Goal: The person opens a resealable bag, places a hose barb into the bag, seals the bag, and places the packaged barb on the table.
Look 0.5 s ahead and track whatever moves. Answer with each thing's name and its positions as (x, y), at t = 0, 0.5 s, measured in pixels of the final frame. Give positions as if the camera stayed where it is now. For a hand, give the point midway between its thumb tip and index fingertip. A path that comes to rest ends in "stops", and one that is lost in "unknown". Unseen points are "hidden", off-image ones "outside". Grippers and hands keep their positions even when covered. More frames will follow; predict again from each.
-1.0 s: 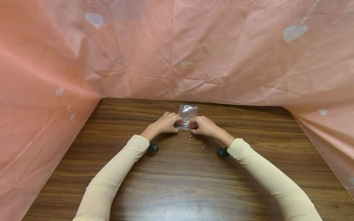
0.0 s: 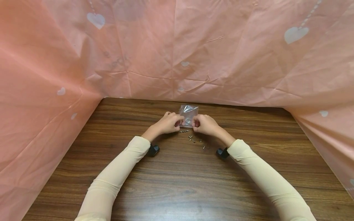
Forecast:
right hand: (198, 128) (197, 119)

